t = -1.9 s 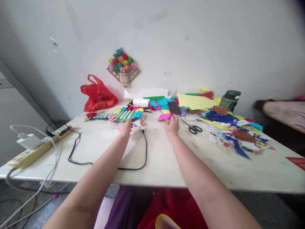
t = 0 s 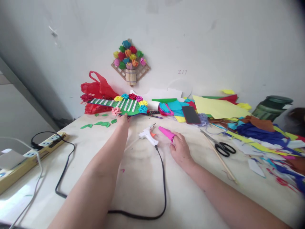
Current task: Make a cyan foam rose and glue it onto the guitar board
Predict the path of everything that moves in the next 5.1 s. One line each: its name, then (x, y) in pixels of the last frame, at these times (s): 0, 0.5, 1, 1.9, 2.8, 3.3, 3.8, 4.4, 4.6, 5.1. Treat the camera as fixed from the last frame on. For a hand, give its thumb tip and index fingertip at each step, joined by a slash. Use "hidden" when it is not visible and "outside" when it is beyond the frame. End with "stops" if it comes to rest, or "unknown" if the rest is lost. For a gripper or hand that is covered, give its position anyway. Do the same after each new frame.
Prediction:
pink crepe paper strip: (167, 134) (168, 132) (169, 131) (172, 131) (172, 131) (167, 131) (173, 130) (173, 127) (169, 133) (163, 138)
green guitar board with roses: (124, 106) hidden hidden (123, 114) stops
white hot glue gun: (148, 135) (148, 135) (148, 135) (148, 138) (114, 137) (97, 141) stops
right hand: (173, 144)/(169, 137) (173, 144)/(170, 136) (174, 143)/(171, 136) (176, 142)/(173, 135) (176, 142)/(174, 134) (171, 145)/(167, 135) (176, 144)/(173, 131) (182, 142)/(177, 130) (182, 144)/(177, 138) (175, 142)/(173, 140)

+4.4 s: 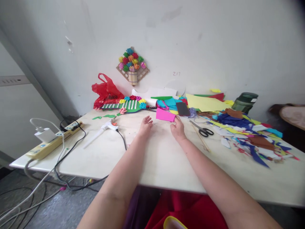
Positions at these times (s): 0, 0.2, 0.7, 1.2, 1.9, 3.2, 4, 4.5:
pink crepe paper strip: (165, 115) (162, 118) (158, 123) (158, 126) (161, 128) (157, 122) stops
left hand: (153, 125)/(150, 116) (152, 125)/(151, 117) (150, 120)/(153, 118) (152, 123)/(154, 119) (156, 125)/(158, 121) (158, 123)/(160, 122) (152, 120)/(155, 117) (155, 121)/(159, 119)
right hand: (172, 125)/(169, 117) (171, 126)/(168, 122) (166, 125)/(166, 124) (167, 126)/(167, 120) (167, 124)/(169, 115) (163, 130)/(159, 121) (163, 124)/(167, 120) (163, 127)/(164, 121)

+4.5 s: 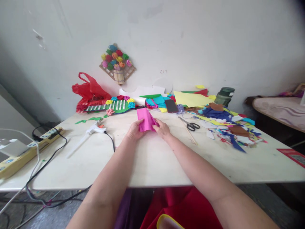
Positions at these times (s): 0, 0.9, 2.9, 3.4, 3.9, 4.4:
pink crepe paper strip: (147, 120) (152, 123) (158, 123) (157, 124) (157, 123) (162, 122)
left hand: (144, 120)/(148, 118) (135, 121)/(136, 123) (138, 123)/(138, 125) stops
right hand: (153, 125)/(153, 119) (173, 121)/(171, 116) unknown

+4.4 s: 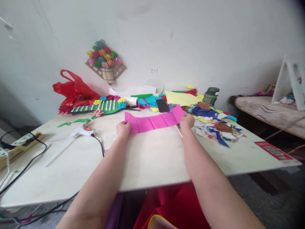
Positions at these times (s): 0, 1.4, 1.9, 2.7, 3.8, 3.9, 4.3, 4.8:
pink crepe paper strip: (154, 122) (156, 122) (161, 120) stops
left hand: (129, 123)/(129, 125) (129, 124)/(129, 125) (125, 126)/(119, 118) (118, 124)/(115, 119) (138, 128)/(134, 122) (136, 127)/(136, 124) (115, 125)/(115, 123) (132, 123)/(130, 119)
right hand: (185, 116)/(183, 115) (186, 117)/(191, 114) (147, 127)/(147, 118) unknown

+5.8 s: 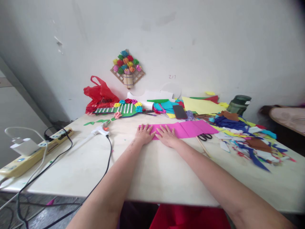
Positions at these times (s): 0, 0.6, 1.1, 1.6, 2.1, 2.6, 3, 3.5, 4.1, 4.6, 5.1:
red folded crepe paper: hidden hidden (144, 110) (144, 111) (145, 110) (146, 109) (154, 111) (163, 122) (158, 125) stops
left hand: (155, 133)/(152, 126) (156, 130)/(152, 124) (151, 124)/(148, 120) (151, 123)/(147, 118) (151, 125)/(149, 122) (151, 123)/(152, 123) (150, 123)/(151, 123) (159, 135)/(154, 128) (160, 137)/(155, 129) (158, 136)/(152, 129) (151, 132)/(147, 128)

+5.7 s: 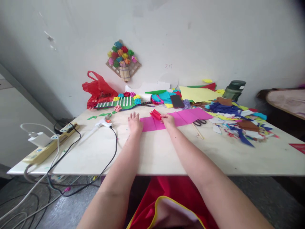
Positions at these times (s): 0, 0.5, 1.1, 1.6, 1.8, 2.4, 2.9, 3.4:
red folded crepe paper: (156, 115) (153, 115) (148, 117) (149, 119) (149, 118) (149, 121) stops
left hand: (138, 121)/(139, 114) (148, 117)/(147, 117) (146, 121)/(142, 113) (147, 120)/(144, 112) (145, 121)/(141, 113) stops
right hand: (162, 119)/(159, 116) (160, 119)/(158, 116) (155, 120)/(153, 119) (154, 120)/(154, 122) (156, 119)/(156, 122) (157, 120)/(157, 122) (155, 119)/(156, 115) (152, 122)/(154, 117)

